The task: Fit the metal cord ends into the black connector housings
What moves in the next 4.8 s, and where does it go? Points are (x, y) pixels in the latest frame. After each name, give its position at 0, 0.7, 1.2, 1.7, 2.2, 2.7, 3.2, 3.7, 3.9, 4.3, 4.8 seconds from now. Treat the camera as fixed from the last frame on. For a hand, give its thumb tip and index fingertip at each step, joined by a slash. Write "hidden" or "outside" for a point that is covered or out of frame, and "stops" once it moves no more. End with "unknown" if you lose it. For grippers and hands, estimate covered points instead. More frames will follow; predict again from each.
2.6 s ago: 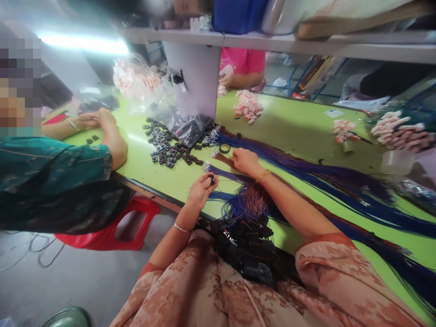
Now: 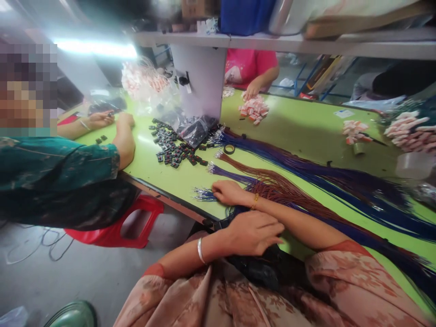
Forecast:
black connector housing: (193, 161) (191, 165) (194, 175) (206, 184) (207, 185) (210, 188) (212, 181) stops
blue cord with metal end: hidden (213, 190) (214, 182) (212, 185) (212, 187) (214, 189) (225, 186) (225, 187) (225, 187) (225, 188) hidden
purple cord with metal end: hidden hidden hidden hidden hidden hidden (225, 170) (225, 170) (220, 163) (218, 171) (218, 183)
left hand: (276, 237)/(279, 230) (193, 171)/(193, 165) (195, 176)/(192, 171) (206, 183)/(207, 178) (209, 186)/(208, 179) (212, 185)/(209, 182) (214, 181)/(213, 178) stops
right hand: (216, 194)/(216, 195) (216, 192)/(218, 193) (219, 185)/(219, 186) (214, 188)/(217, 189) (213, 190)/(216, 191) (216, 188)/(216, 190) (228, 167)/(228, 169) (230, 165)/(229, 167) (224, 165)/(223, 166) (219, 174)/(219, 175) (220, 185)/(220, 185)

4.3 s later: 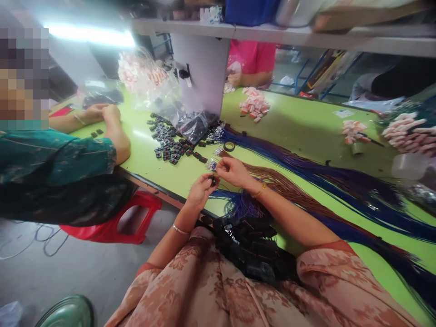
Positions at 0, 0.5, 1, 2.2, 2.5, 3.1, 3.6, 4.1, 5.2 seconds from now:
purple cord with metal end: (217, 168) (218, 180) (217, 182) (226, 181) (227, 181) (228, 181) (225, 183) hidden hidden
brown cord with metal end: hidden hidden hidden (226, 158) (228, 156) (231, 155) (220, 162) (221, 178) (221, 179)
right hand: (218, 172)/(219, 172) (219, 183)/(219, 183) (219, 183)/(219, 184) (227, 163)/(228, 165) (230, 160)/(231, 163) (234, 156)/(234, 158) (220, 169)/(222, 173) (221, 180)/(227, 184) (220, 183)/(226, 186)

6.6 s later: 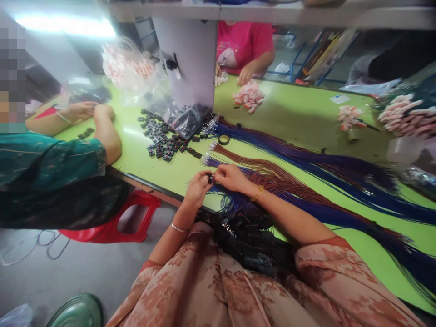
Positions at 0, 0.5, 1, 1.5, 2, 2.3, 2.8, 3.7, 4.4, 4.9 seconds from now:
black connector housing: (210, 178) (211, 178) (251, 202) hidden hidden hidden hidden hidden hidden hidden
black connector housing: (198, 155) (198, 155) (198, 155) (195, 157) (192, 159) (193, 165) (199, 175) (205, 179) stops
black connector housing: (192, 151) (192, 151) (192, 151) (190, 154) (187, 156) stops
left hand: (210, 176)/(209, 173) (213, 178)/(210, 174) (241, 199)/(244, 190) (206, 156)/(211, 154) (191, 162)/(193, 159) (196, 170)/(195, 162) (199, 174)/(199, 167) (206, 178)/(206, 171) stops
right hand: (215, 176)/(219, 180) (216, 178)/(218, 181) (218, 172)/(220, 176) (210, 183)/(211, 184) (213, 177)/(211, 178) (209, 172)/(209, 173) (211, 178)/(212, 178) (211, 181)/(211, 182) (217, 165)/(216, 167) (225, 161)/(225, 162)

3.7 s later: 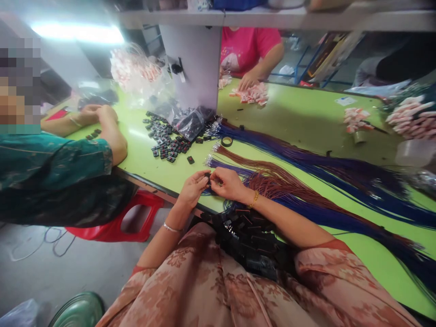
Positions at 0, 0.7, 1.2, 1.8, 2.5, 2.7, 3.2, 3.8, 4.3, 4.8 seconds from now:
blue cord with metal end: (211, 180) (217, 182) (219, 181) (220, 181) hidden hidden hidden hidden hidden hidden
purple cord with metal end: hidden (218, 163) (226, 165) (223, 158) (216, 172) (215, 176) (215, 176) (217, 177) (225, 180) (223, 179)
brown cord with metal end: hidden hidden hidden hidden hidden hidden hidden hidden (229, 154) (211, 154)
right hand: (214, 182)/(214, 183) (221, 166)/(219, 169) (228, 162)/(228, 164) (225, 159)/(227, 159) (216, 175)/(219, 178) (216, 179)/(220, 180) (216, 180)/(219, 181) (219, 172)/(219, 175) (234, 151)/(233, 154) (213, 151)/(213, 155)

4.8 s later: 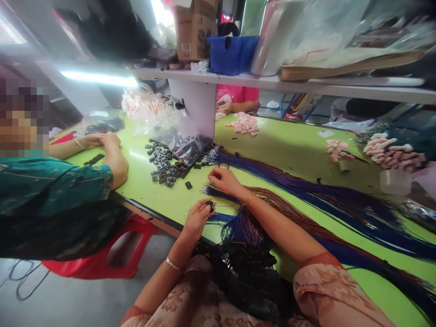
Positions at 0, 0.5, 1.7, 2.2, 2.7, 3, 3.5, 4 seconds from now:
black connector housing: (189, 185) (189, 185) (189, 185) (189, 185) (189, 184) (187, 187) (198, 201) (201, 206)
brown cord with metal end: (209, 181) (216, 203) (216, 208) hidden hidden hidden hidden hidden
left hand: (212, 206)/(211, 202) (211, 206)/(210, 200) (217, 210)/(214, 204) (279, 271)/(279, 254) (196, 189)/(198, 181) (189, 191)/(192, 185) (201, 207)/(200, 194) (202, 211)/(203, 197)
right hand: (211, 178)/(211, 181) (217, 204)/(223, 210) (217, 209)/(219, 212) (216, 207)/(217, 208) (214, 215)/(212, 213) (214, 210)/(213, 210) (209, 208)/(211, 210) (210, 209)/(213, 212)

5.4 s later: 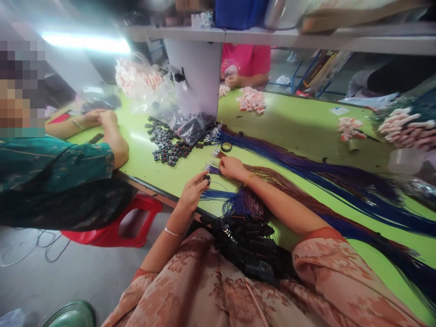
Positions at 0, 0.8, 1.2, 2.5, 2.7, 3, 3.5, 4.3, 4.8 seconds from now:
purple cord with metal end: (218, 168) (213, 171) (213, 179) (220, 185) (219, 185) (220, 186) hidden hidden hidden
brown cord with metal end: hidden hidden hidden (225, 157) (225, 157) (228, 156) (216, 159) (216, 178) (217, 180)
right hand: (221, 165)/(222, 167) (213, 174)/(214, 176) (214, 182)/(215, 182) (228, 158)/(229, 158) (228, 158)/(228, 159) (230, 155)/(230, 156) (216, 164)/(216, 165) (218, 181)/(218, 182) (218, 182)/(219, 183)

